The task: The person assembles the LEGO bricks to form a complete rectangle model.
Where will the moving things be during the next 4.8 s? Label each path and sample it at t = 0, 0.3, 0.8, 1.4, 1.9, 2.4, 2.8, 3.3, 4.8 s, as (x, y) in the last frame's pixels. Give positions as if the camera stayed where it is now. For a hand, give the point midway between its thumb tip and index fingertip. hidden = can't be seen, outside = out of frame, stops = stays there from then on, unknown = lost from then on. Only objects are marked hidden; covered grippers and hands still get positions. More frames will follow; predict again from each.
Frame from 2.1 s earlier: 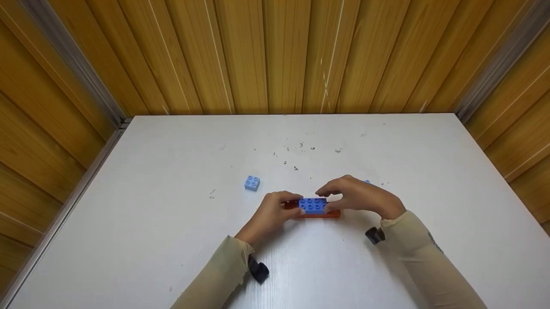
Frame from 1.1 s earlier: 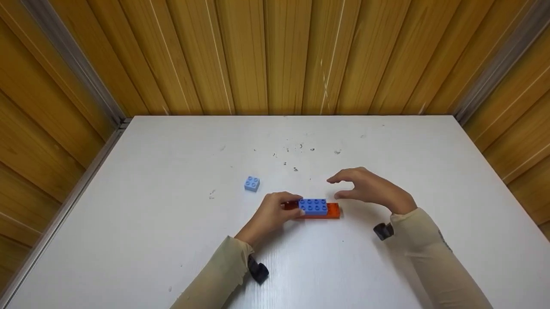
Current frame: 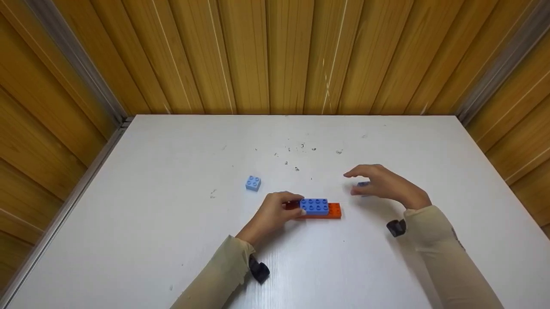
right hand: (353, 188) (357, 188) (362, 188) (366, 191) stops

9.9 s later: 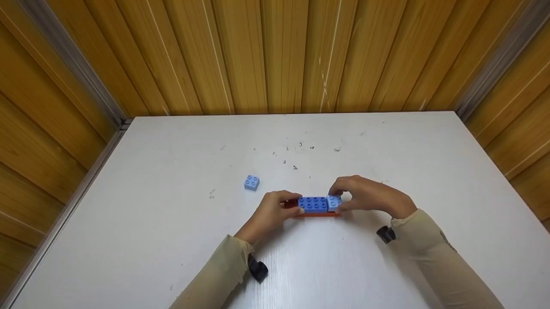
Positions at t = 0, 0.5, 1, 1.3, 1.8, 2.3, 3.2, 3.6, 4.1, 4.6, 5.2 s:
left hand: (307, 207) (307, 206) (307, 207) (307, 206) (307, 206) (307, 206) (306, 207) (293, 201) (267, 188) (258, 185) (257, 189)

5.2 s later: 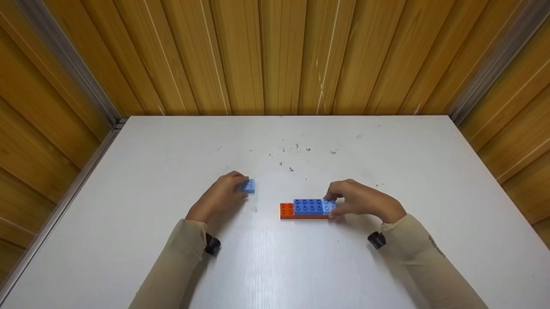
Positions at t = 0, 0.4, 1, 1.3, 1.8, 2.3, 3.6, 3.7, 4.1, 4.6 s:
small light blue square brick: (248, 186) (250, 191) (251, 193) (253, 193) (256, 193) (259, 193) (269, 197) (270, 197) (273, 199) (276, 201)
left hand: (253, 190) (253, 195) (254, 196) (256, 197) (260, 196) (262, 196) (273, 201) (273, 201) (276, 203) (280, 205)

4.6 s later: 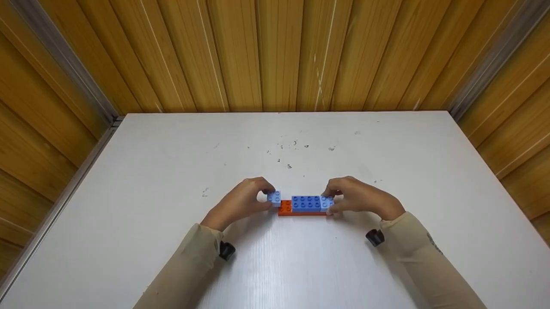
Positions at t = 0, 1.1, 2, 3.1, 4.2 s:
small light blue square brick: (273, 198) (281, 203) stops
left hand: (277, 202) (284, 206) (287, 206) stops

